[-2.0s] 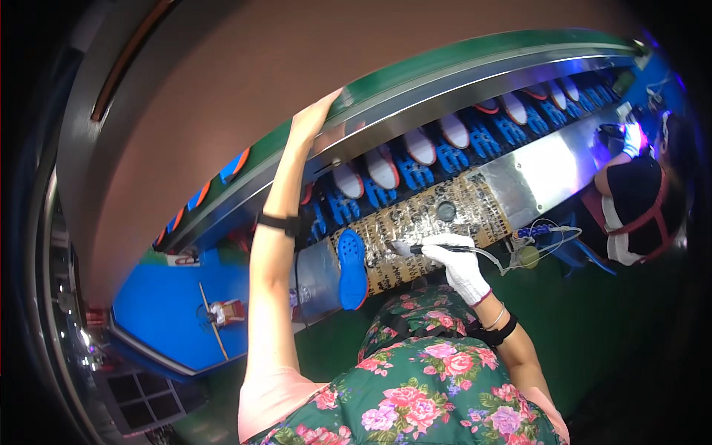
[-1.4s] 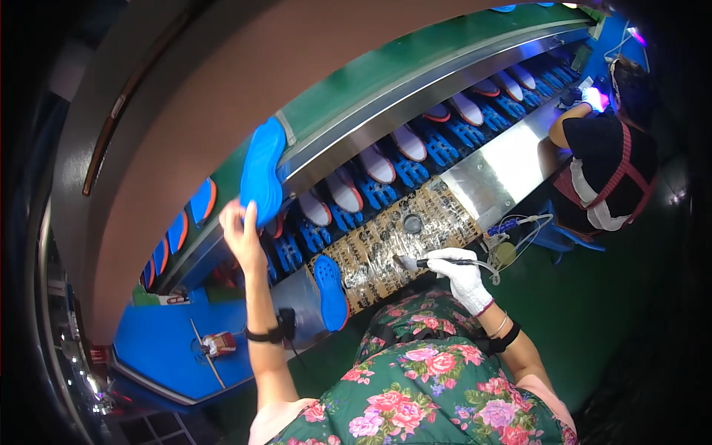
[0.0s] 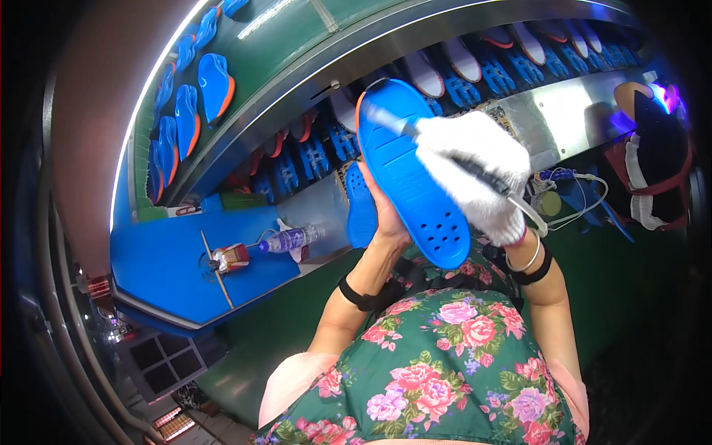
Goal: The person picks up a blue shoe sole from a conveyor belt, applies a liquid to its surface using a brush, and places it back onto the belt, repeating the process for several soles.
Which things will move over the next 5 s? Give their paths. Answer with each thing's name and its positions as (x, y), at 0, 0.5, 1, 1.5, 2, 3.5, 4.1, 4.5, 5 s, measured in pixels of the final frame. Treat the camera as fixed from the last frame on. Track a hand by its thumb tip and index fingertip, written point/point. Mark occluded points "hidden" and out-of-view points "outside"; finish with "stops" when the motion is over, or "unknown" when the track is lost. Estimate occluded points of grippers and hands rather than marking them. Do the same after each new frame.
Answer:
brush applicator with feed tube: (434, 145) (410, 165) (422, 201) (408, 226) (418, 218) (454, 120) (426, 138) (415, 172) (431, 176)
blue shoe sole with orange edge: (412, 172) (397, 167) (372, 164) (356, 145) (376, 142) (410, 155) (406, 157) (390, 136) (374, 129)
left hand: (347, 160)/(409, 133) (338, 159)/(394, 132) (313, 164)/(388, 137) (302, 153)/(379, 138) (316, 112)/(401, 110) (374, 165)/(425, 144) (383, 168)/(421, 153) (367, 148)/(412, 125) (341, 139)/(409, 112)
right hand: (430, 173)/(424, 152) (416, 190)/(405, 172) (417, 211)/(411, 200) (411, 237)/(404, 226) (415, 241)/(406, 230) (454, 142)/(446, 114) (435, 177)/(424, 151) (421, 188)/(415, 173) (425, 199)/(421, 190)

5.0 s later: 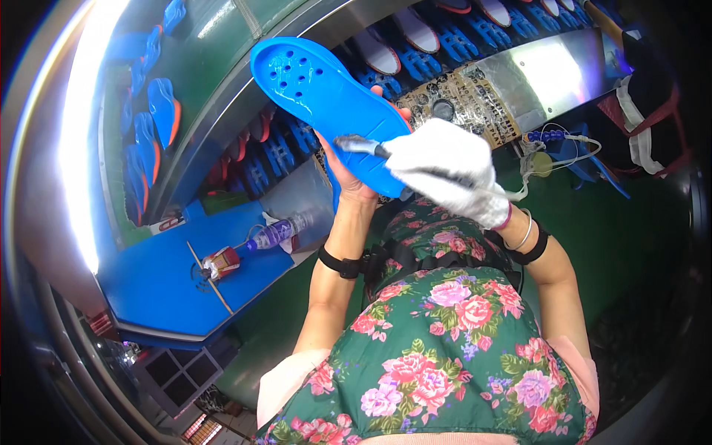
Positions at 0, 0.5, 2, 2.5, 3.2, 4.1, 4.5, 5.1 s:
brush applicator with feed tube: (403, 159) (402, 203) (394, 205) (438, 59) (416, 211) (437, 156) (455, 159) (477, 142)
blue shoe sole with orange edge: (336, 113) (342, 114) (371, 111) (393, 136) (364, 116) (176, 92) stops
left hand: (303, 131)/(372, 89) (303, 134)/(368, 89) (316, 115)/(387, 96) (348, 129)/(412, 119) (314, 120)/(375, 108) outside outside (331, 123)/(341, 97)
right hand: (399, 184)/(393, 177) (401, 207)/(396, 199) (398, 219)/(391, 213) (436, 75)/(426, 64) (421, 219)/(417, 210) (438, 160)/(435, 151) (457, 162)/(456, 152) (477, 149)/(468, 131)

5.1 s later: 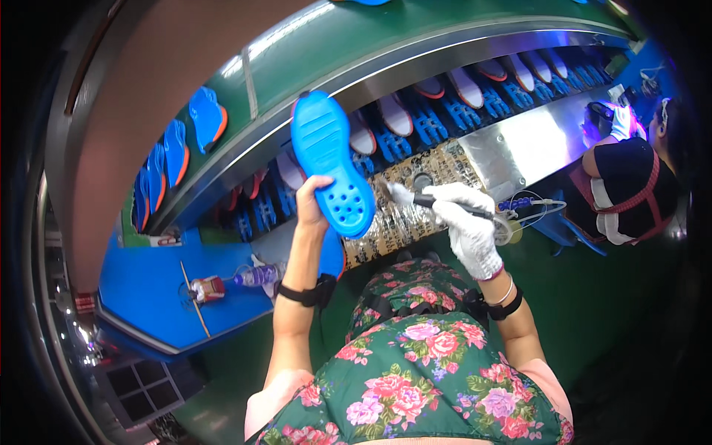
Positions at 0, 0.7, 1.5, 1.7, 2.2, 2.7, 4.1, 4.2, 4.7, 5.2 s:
brush applicator with feed tube: (439, 204) (387, 179) (371, 250) (377, 238) (373, 273) (377, 274) (413, 188) (418, 189) (393, 212) (402, 200)
blue shoe sole with orange edge: (332, 165) (374, 214) (350, 207) (350, 205) (331, 198) (342, 197) (380, 185) (386, 190) (391, 205) (367, 193)
left hand: (328, 182)/(338, 162) (326, 208)/(377, 186) (303, 203)/(353, 176) (300, 201)/(359, 180) (283, 199)/(352, 189) (288, 184)/(359, 175) (324, 202)/(377, 174) (334, 203)/(393, 180) (368, 215)/(398, 203) (347, 196)/(388, 178)
right hand: (440, 209)/(433, 195) (391, 206)/(382, 186) (380, 253)/(373, 241) (382, 259)/(373, 247) (377, 278)/(369, 269) (380, 288)/(370, 283) (419, 195)/(414, 179) (422, 198)/(420, 181) (401, 227)/(391, 209) (399, 222)/(395, 209)

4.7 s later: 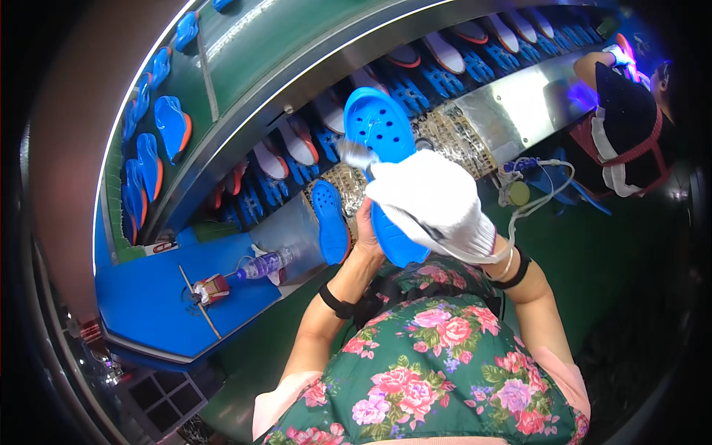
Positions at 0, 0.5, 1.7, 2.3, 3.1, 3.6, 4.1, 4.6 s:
brush applicator with feed tube: (385, 184) (395, 168) (391, 230) (386, 240) (386, 180) (401, 183) (415, 191) (449, 192)
blue shoe sole with orange edge: (386, 175) (356, 164) (340, 150) (379, 145) (343, 164) (193, 100) stops
left hand: (362, 188)/(394, 171) (334, 171)/(379, 145) (296, 165)/(367, 136) (324, 153)/(388, 144) (304, 175)/(360, 152) (177, 136)/(215, 96) outside (265, 91)/(254, 94)
right hand: (397, 199)/(381, 180) (394, 194)/(387, 179) (388, 243)/(382, 234) (399, 258)/(381, 252) (392, 180)/(383, 170) (398, 188)/(394, 178) (411, 194)/(409, 187) (446, 195)/(443, 184)

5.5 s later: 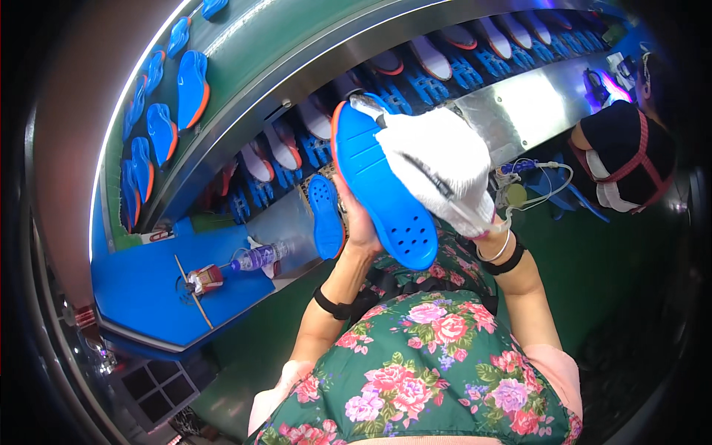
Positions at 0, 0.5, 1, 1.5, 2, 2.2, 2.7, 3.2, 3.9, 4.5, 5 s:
brush applicator with feed tube: (400, 138) (372, 193) (393, 193) (378, 238) (387, 238) (388, 253) (404, 126) (401, 138) (394, 164) (374, 198) (388, 216)
blue shoe sole with orange edge: (382, 181) (364, 175) (350, 172) (330, 162) (348, 167) (357, 168) (284, 49) (355, 139) (377, 171) (347, 148) (343, 150)
left hand: (326, 175)/(383, 151) (314, 175)/(364, 151) (293, 176)/(364, 152) (279, 171)/(352, 162) (287, 151)/(360, 139) (297, 140)/(375, 141) (252, 59)/(279, 27) (302, 170)/(364, 127) (355, 181)/(388, 163) (315, 166)/(369, 131) (302, 158)/(366, 129)
right hand: (399, 170)/(390, 148) (381, 203)/(369, 192) (396, 216)/(387, 205) (384, 249)/(374, 241) (389, 256)/(379, 248) (390, 259)/(378, 253) (429, 128)/(419, 115) (410, 145)/(401, 128) (396, 179)/(390, 166) (377, 210)/(370, 198) (389, 231)/(382, 222)

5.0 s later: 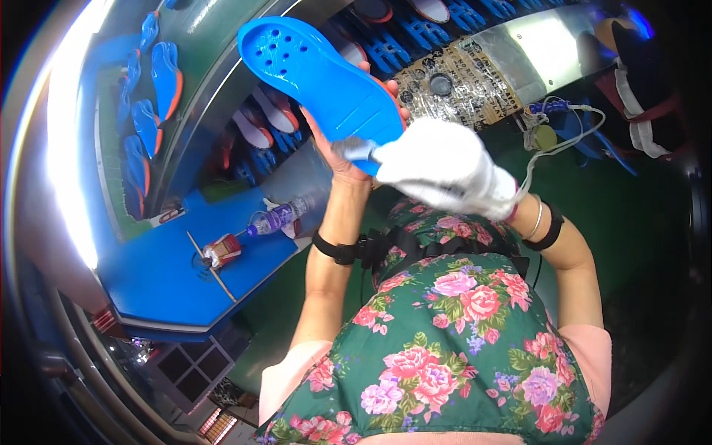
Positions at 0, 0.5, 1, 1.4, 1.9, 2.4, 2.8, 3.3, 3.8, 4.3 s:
brush applicator with feed tube: (395, 165) (408, 193) (410, 183) (403, 192) (420, 68) (447, 106) (423, 139) (451, 130) (481, 125) (433, 85)
blue shoe sole with orange edge: (327, 93) (356, 101) (380, 95) (360, 84) (375, 102) (197, 76) (161, 43) stops
blue shoe sole with orange edge: hidden hidden hidden hidden hidden hidden hidden hidden (276, 40) (382, 107)
left hand: (293, 111)/(361, 69) (299, 119)/(383, 81) (321, 99)/(397, 86) (310, 92)/(392, 76) (344, 115)/(400, 101) (174, 125)/(244, 40) (202, 45)/(250, 2) outside (304, 85)/(260, 62) (348, 123)/(394, 85)
right hand: (399, 182)/(389, 172) (413, 205)/(405, 198) (414, 208)/(403, 201) (405, 197)/(399, 185) (417, 96)/(402, 87) (460, 115)/(450, 97) (426, 141)/(420, 131) (454, 133)/(450, 122) (483, 130)/(477, 117) (438, 95)/(435, 79)

